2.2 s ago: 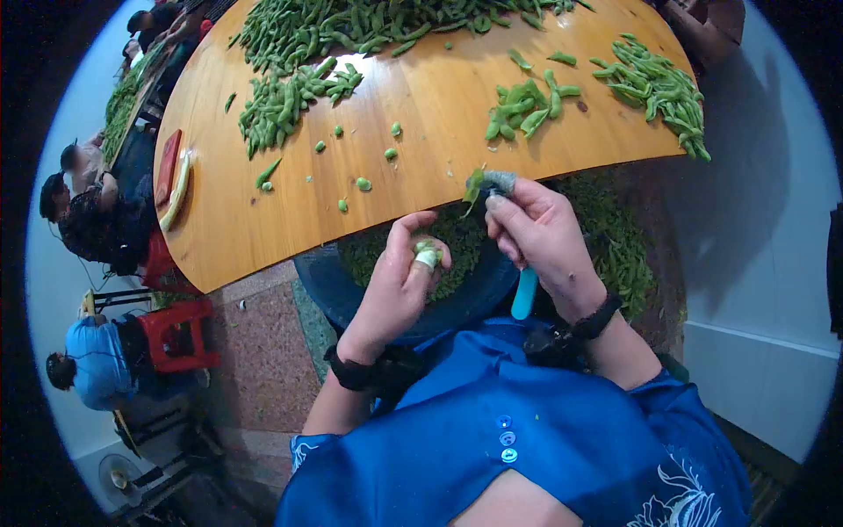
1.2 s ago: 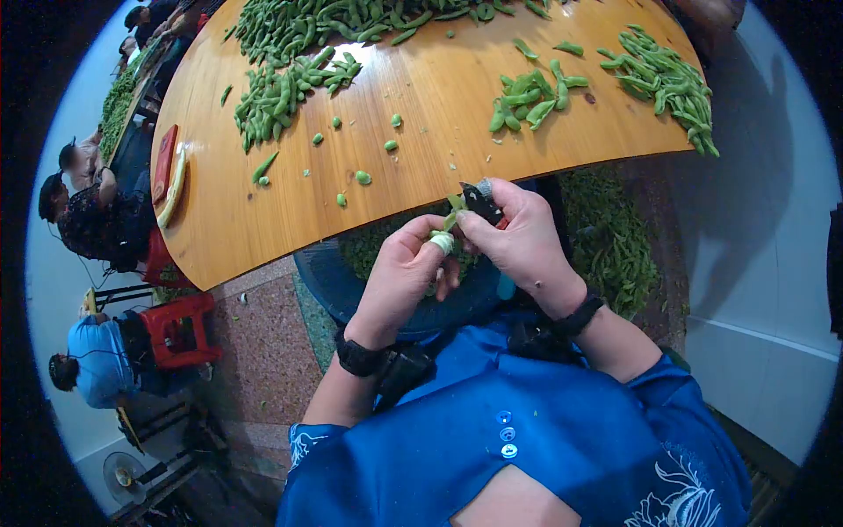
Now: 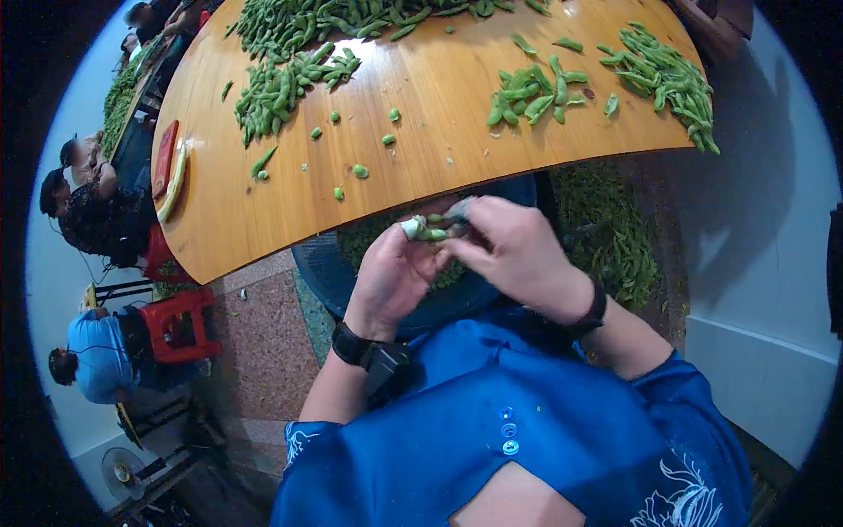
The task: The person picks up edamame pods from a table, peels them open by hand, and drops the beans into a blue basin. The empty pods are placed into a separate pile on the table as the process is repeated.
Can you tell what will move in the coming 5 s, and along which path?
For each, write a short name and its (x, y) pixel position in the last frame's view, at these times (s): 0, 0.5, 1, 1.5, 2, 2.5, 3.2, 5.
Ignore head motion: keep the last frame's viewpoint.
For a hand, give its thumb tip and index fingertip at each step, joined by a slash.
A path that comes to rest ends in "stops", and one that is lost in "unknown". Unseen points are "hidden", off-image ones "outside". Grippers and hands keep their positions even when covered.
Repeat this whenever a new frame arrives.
peeling tool with teal handle: (460, 228) (450, 232) (465, 235) (464, 229) (491, 251) (466, 225) (476, 210) (596, 131)
green edamame pod: (436, 231) (430, 234) (435, 236) (443, 225) (453, 238) (447, 228) (447, 219) hidden
left hand: (407, 215)/(440, 206) (409, 218)/(437, 211) (417, 213)/(446, 207) (433, 225)/(461, 205) (440, 233)/(454, 214) (438, 228)/(456, 200) (446, 228)/(459, 238) (395, 422)/(398, 422)
right hand: (458, 239)/(468, 226) (449, 246)/(457, 235) (453, 246)/(470, 234) (452, 242)/(455, 229) (459, 223)/(462, 223) (453, 237)/(450, 216) (456, 225)/(452, 217) (584, 138)/(588, 139)

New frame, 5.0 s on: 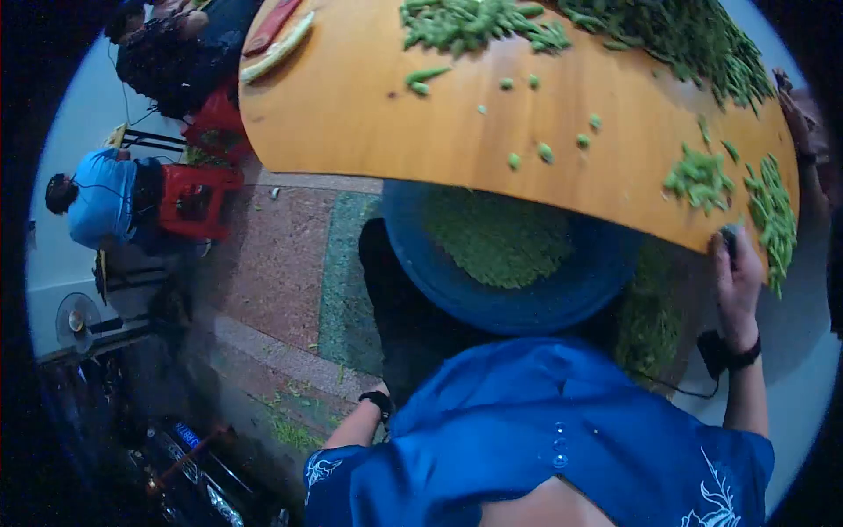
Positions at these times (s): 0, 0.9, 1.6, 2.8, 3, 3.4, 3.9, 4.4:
peeling tool with teal handle: (730, 242) (725, 229) (720, 224) (672, 264) (674, 260) (681, 193) (678, 182) (725, 160)
green edamame pod: (425, 75) (425, 75) (425, 75) (425, 75) (422, 74) (400, 131) (410, 107) (536, 54)
left hand: (384, 388)/(386, 389) (357, 326)/(360, 321) (438, 114)/(447, 95) (540, 206)/(564, 186) (419, 84)/(426, 61) (391, 117)/(402, 102) (411, 82)/(423, 73) (549, 36)/outside
right hand: (719, 242)/(721, 244) (719, 231)/(723, 223) (715, 227)/(725, 225) (665, 278)/(674, 250) (667, 283)/(669, 247) (678, 208)/(670, 177) (683, 198)/(674, 174) (723, 163)/(711, 148)

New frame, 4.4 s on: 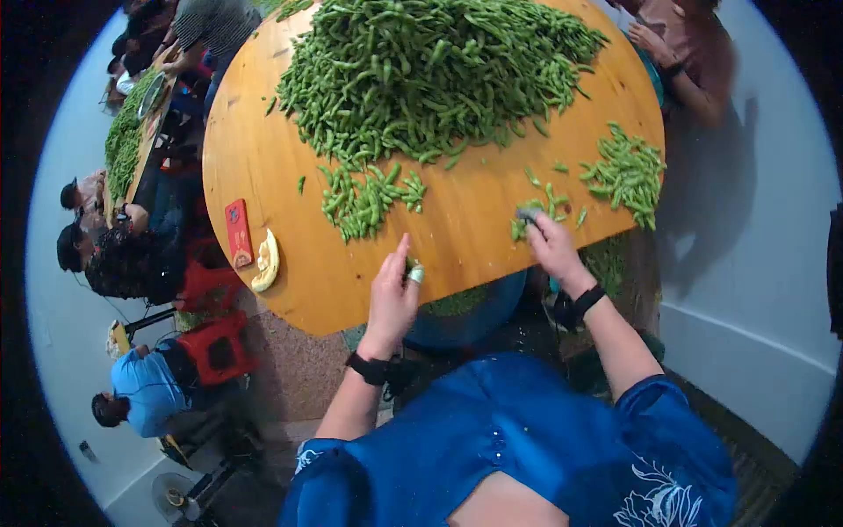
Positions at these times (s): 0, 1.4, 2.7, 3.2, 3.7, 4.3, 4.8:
peeling tool with teal handle: (532, 221) (646, 361) (555, 352) (608, 382) (620, 386) (556, 360) (534, 362)
green edamame pod: (412, 262) (493, 307) hidden (517, 298) (507, 289) (479, 272) (466, 289)
left hand: (414, 274)/(407, 240) (496, 320)/(502, 313) (498, 303)/(501, 301) (514, 306)/(523, 299) (505, 297)/(516, 282) (482, 294)/(488, 253) (453, 300)/(459, 252)
right hand: (529, 228)/(522, 218) (665, 319)/(659, 317) (568, 326)/(565, 330) (611, 348)/(607, 352) (616, 360)/(614, 367) (517, 313)/(498, 297) (480, 318)/(465, 319)

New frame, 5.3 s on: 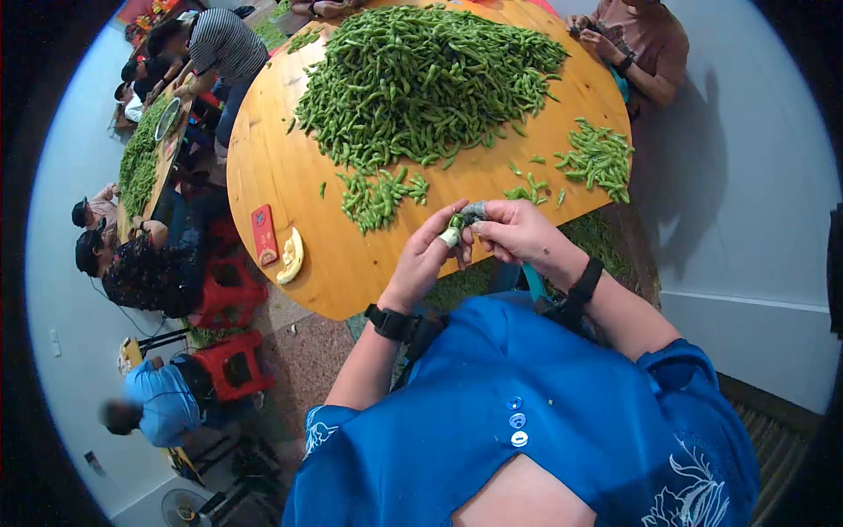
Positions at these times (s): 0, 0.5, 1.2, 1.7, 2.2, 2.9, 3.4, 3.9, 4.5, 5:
peeling tool with teal handle: (524, 267) (524, 270) (534, 253) (534, 254) (532, 250) (503, 244) (503, 244) (498, 252) (504, 252) (508, 249)
green edamame pod: (457, 221) (463, 218) (482, 210) (482, 210) (482, 210) hidden hidden hidden hidden hidden
left hand: (455, 231)/(467, 207) (454, 238)/(462, 213) (425, 203)/(419, 203) (438, 222)/(433, 221) (423, 192)/(420, 190) (447, 214)/(453, 203) (449, 206)/(450, 197) (441, 204)/(441, 199) (441, 212)/(446, 204) (430, 229)/(439, 224)
right hand: (476, 229)/(468, 237) (475, 221)/(465, 214) (498, 217)/(505, 223) (501, 218)/(507, 225) (498, 212)/(501, 218) (463, 211)/(460, 219) (460, 206)/(447, 206) (457, 208)/(451, 210) (459, 211)/(447, 207) (468, 210)/(461, 206)

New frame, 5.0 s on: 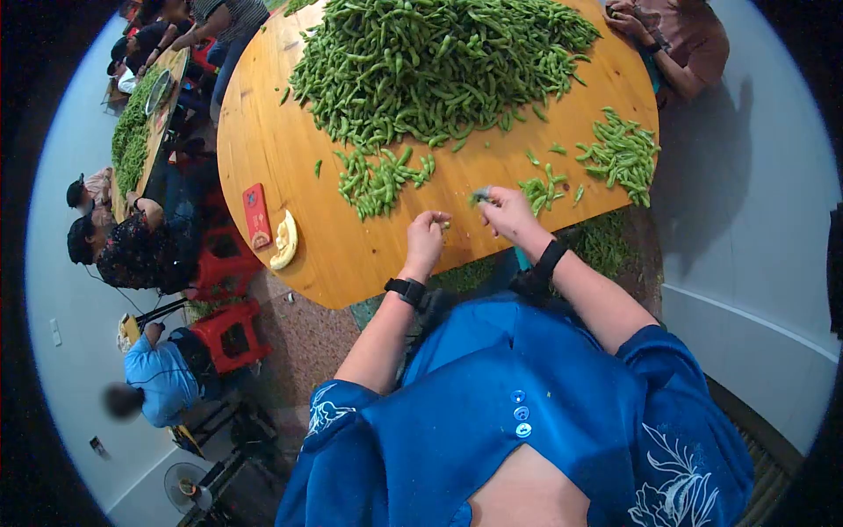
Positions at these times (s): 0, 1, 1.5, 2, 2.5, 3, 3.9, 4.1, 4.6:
peeling tool with teal handle: (519, 254) (542, 244) (516, 249) (519, 260) (523, 259) (524, 256) (540, 242) (540, 244) (519, 237)
green edamame pod: (474, 199) (506, 188) hidden hidden hidden hidden hidden hidden hidden
green edamame pod: hidden (426, 187) (444, 199) (451, 199) (468, 213) (464, 205) (503, 191) (503, 191) hidden
green edamame pod: hidden (442, 183) (442, 183) (442, 183) (442, 183) (442, 183) (442, 183) (443, 181) (459, 190)
left hand: (435, 222)/(445, 216) (431, 199)/(424, 195) (451, 203)/(452, 193) (453, 209)/(454, 194) (463, 220)/(466, 197) (454, 211)/(468, 195) (436, 216)/(432, 204) (441, 188)/(441, 180) (460, 194)/(463, 188)
right hand: (479, 207)/(471, 201) (514, 207)/(510, 210) (470, 197)/(462, 195) (473, 210)/(467, 216) (477, 216)/(475, 225) (481, 208)/(477, 215) (515, 196)/(516, 201) (515, 198)/(518, 205) (484, 188)/(476, 190)

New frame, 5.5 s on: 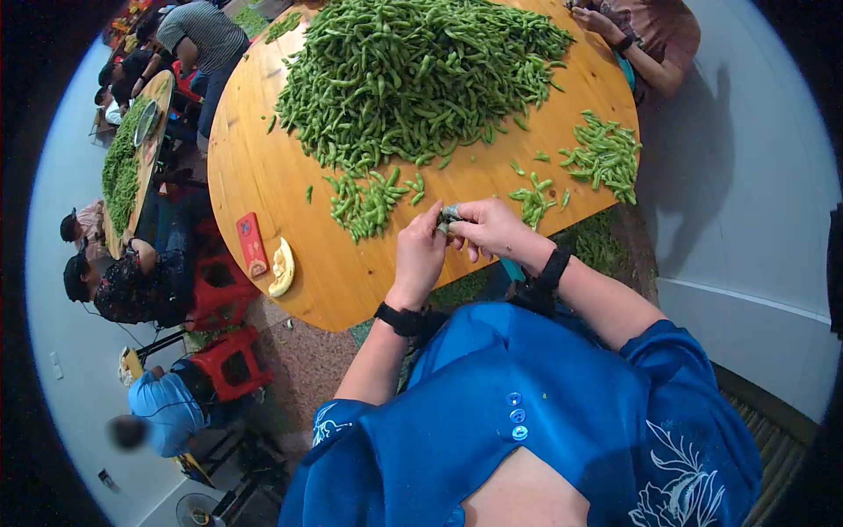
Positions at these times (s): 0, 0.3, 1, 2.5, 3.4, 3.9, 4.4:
peeling tool with teal handle: (507, 263) (508, 265) (515, 264) (507, 254) (510, 262) (511, 266) (472, 239)
green edamame pod: hidden hidden hidden (448, 212) (456, 217) (455, 217) (453, 236)
left hand: (439, 229)/(441, 204) (441, 230)/(443, 205) (439, 224)/(444, 216) (443, 222)/(444, 202) (448, 218)/(456, 209) (450, 217)/(457, 210) (449, 236)/(456, 229)
right hand: (454, 227)/(450, 236) (454, 226)/(450, 233) (460, 227)/(452, 230) (458, 218)/(455, 226) (466, 218)/(461, 224) (465, 220)/(453, 214) (464, 240)/(457, 232)

